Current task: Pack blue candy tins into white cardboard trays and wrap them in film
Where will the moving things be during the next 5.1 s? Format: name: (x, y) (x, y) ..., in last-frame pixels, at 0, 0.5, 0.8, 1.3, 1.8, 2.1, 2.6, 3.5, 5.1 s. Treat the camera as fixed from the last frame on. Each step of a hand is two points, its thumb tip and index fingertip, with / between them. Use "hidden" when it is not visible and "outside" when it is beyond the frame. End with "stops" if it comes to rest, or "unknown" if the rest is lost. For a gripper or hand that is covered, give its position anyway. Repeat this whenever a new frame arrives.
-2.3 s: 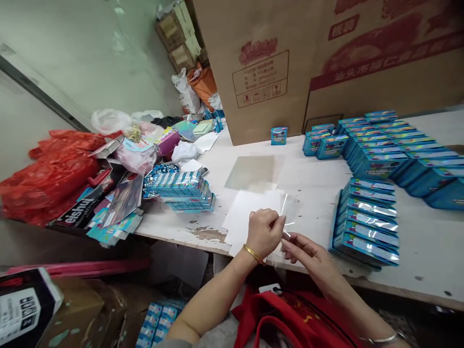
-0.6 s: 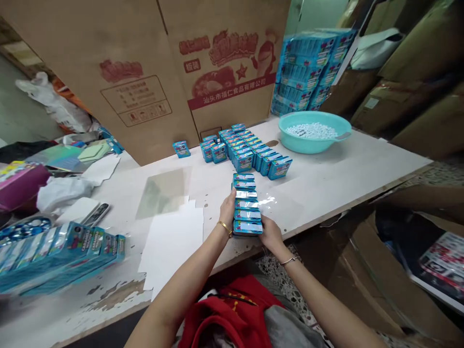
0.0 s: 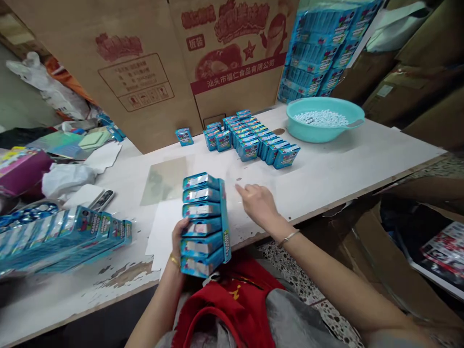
tray filled with blue candy tins: (204, 225) (189, 273) (207, 268) (216, 263) (216, 246) (211, 244) (211, 244) (211, 244) (207, 248)
clear film sleeve: (250, 181) (231, 202) (231, 197) (229, 194) (231, 189) (232, 188) (221, 182) (218, 183) (206, 241)
left hand: (190, 216)/(202, 213) (178, 266)/(184, 245) (202, 257)/(204, 238) (212, 254)/(209, 233) (213, 234)/(210, 220) (197, 217)/(203, 211) (206, 201)/(206, 204) (202, 201)/(204, 207) (205, 295)/(202, 303)
right hand: (245, 198)/(235, 190) (234, 225)/(234, 228) (232, 217)/(231, 221) (229, 212)/(226, 214) (236, 209)/(229, 211) (235, 213)/(228, 208) (235, 201)/(235, 206) (233, 206)/(234, 210) unknown

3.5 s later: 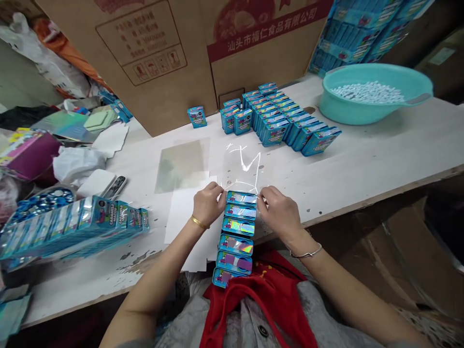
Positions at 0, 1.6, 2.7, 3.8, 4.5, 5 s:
tray filled with blue candy tins: (237, 237) (231, 242) (268, 197) (268, 189) (281, 201) (187, 186)
clear film sleeve: (243, 171) (228, 234) (266, 191) (266, 185) (281, 195) (187, 173)
left hand: (223, 191)/(225, 197) (234, 290)/(228, 295) (239, 201)/(234, 197) (244, 195)/(238, 190) (239, 187)/(232, 198) outside/(12, 225)

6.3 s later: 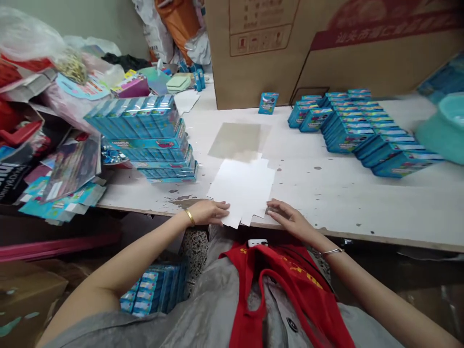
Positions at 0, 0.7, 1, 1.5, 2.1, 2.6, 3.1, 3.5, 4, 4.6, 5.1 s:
white and blue folding cardboard tray: (243, 190) (300, 189) (302, 196) (303, 197) (312, 189) (313, 187) (308, 179) (307, 180) (305, 177) (304, 174) (307, 174)
left hand: (221, 225)/(229, 219) (303, 220)/(305, 221) (305, 247)/(302, 238) (277, 223)/(284, 223) (300, 213)/(297, 216) (305, 227)/(303, 220) (307, 206)/(298, 208) (298, 208)/(294, 179) (304, 216)/(301, 184) (307, 212)/(315, 193) (305, 210)/(313, 196)
right hand: (270, 214)/(266, 207) (333, 225)/(336, 205) (333, 243)/(321, 232) (335, 232)/(328, 235) (329, 224)/(318, 221) (327, 235)/(316, 222) (323, 225)/(330, 212) (316, 224)/(308, 208) (310, 212)/(305, 211) (312, 210)/(307, 214) (320, 208)/(346, 190)

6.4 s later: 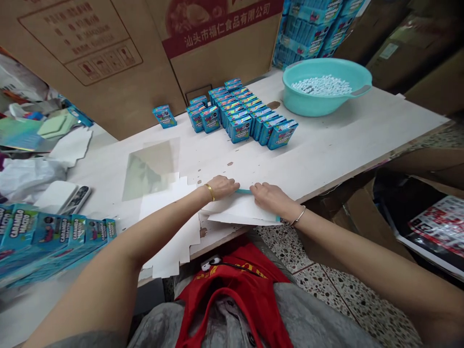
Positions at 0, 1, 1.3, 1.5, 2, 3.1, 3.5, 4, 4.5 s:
white and blue folding cardboard tray: (243, 208) (240, 194) (242, 195) (243, 195) (243, 196) (245, 201) (242, 200) (238, 195) (237, 190)
left hand: (231, 190)/(232, 190) (233, 198)/(233, 196) (231, 209)/(232, 205) (231, 208)/(233, 206) (233, 206)/(232, 208) (216, 221)/(224, 221) (238, 223)/(235, 224) (242, 229)/(243, 215) (245, 226)/(241, 219)
right hand: (259, 193)/(255, 194) (250, 204)/(249, 188) (255, 208)/(251, 200) (254, 208)/(258, 207) (252, 207)/(259, 208) (242, 232)/(248, 229) (260, 228)/(247, 224) (256, 227)/(248, 211) (249, 222)/(246, 220)

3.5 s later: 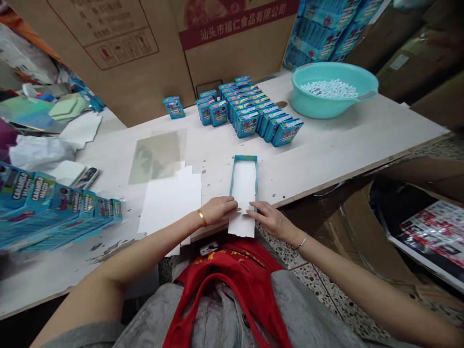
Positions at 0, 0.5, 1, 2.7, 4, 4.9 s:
white and blue folding cardboard tray: (244, 189) (242, 180) (241, 176) hidden (223, 146) (254, 108)
bunch of three blue candy tins: (218, 112) (218, 112) (218, 112) (212, 111) (217, 145) (217, 143)
bunch of three blue candy tins: (283, 130) (283, 130) (283, 130) (283, 130) (283, 130) (273, 138)
left hand: (238, 210)/(235, 212) (241, 214)/(243, 203) (244, 213)/(241, 207) (216, 117)/(203, 95) (213, 160)/(217, 134) (272, 147)/(276, 117)
right hand: (259, 216)/(246, 212) (254, 214)/(248, 198) (248, 211)/(246, 209) unknown

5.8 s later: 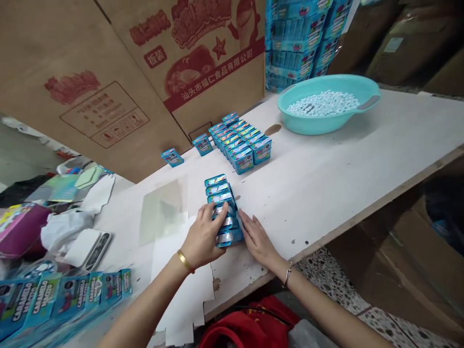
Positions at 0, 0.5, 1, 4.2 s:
white and blue folding cardboard tray: (236, 217) (235, 249) (235, 249) (226, 239)
bunch of three blue candy tins: (218, 190) (218, 190) (218, 190) (193, 216)
bunch of three blue candy tins: (227, 224) (229, 229) (225, 224) (208, 258)
clear film sleeve: hidden (156, 219) (166, 212) (224, 205)
left hand: (223, 243)/(229, 204) (212, 225)/(205, 204) (173, 221)/(164, 213) (182, 244)/(195, 239)
right hand: (244, 229)/(238, 211) (257, 239)/(258, 220) (203, 249)/(207, 217) (245, 222)/(234, 206)

